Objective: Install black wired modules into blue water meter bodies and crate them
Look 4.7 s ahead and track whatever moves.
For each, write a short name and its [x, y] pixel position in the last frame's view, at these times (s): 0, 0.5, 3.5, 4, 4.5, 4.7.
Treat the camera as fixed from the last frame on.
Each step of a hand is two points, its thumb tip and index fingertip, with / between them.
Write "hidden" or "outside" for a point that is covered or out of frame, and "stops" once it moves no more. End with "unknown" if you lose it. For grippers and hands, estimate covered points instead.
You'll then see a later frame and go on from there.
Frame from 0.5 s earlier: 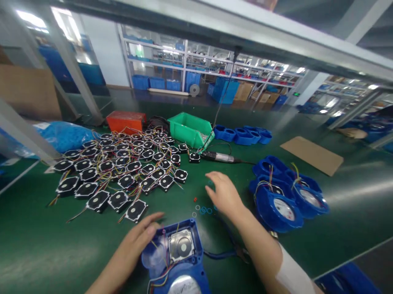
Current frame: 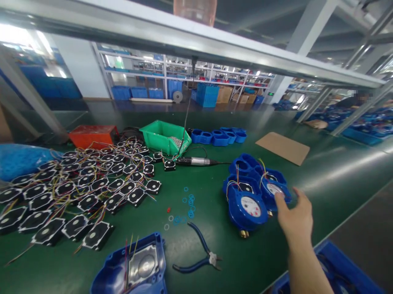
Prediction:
blue water meter body: [132, 274] [198, 250] hidden hidden hidden hidden
blue water meter body: hidden hidden hidden hidden outside [116, 284]
blue-handled cutting pliers: [200, 254] [200, 254] [200, 254] [200, 254] [200, 254] [189, 250]
left hand: [140, 241]/[147, 231] [178, 240]/[181, 228] unknown
right hand: [278, 194]/[292, 188] [278, 197]/[282, 189] unknown

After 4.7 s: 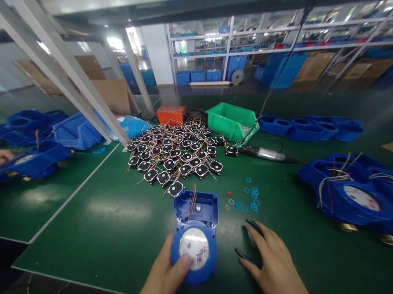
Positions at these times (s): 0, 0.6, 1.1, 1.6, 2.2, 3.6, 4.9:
blue water meter body: [195, 235] [213, 232] [213, 232] [212, 229] [212, 231] [215, 234] [212, 239]
blue-handled cutting pliers: [252, 243] [268, 215] [190, 173] [195, 177] [203, 182] [269, 184] [269, 184]
black wired module: [216, 167] [216, 167] [216, 167] [216, 167] [216, 167] [224, 160] [216, 209]
left hand: [190, 248]/[190, 232] [200, 216]/[188, 188] [203, 204]/[211, 194] [197, 202]/[201, 202] [196, 201]/[200, 203] [197, 207]/[204, 189] [194, 211]/[201, 207]
right hand: [242, 252]/[247, 226] [296, 235]/[291, 191] [222, 192]/[220, 164] [215, 195]/[214, 170] [213, 195]/[215, 171] [223, 168]/[225, 158] [229, 218]/[216, 206]

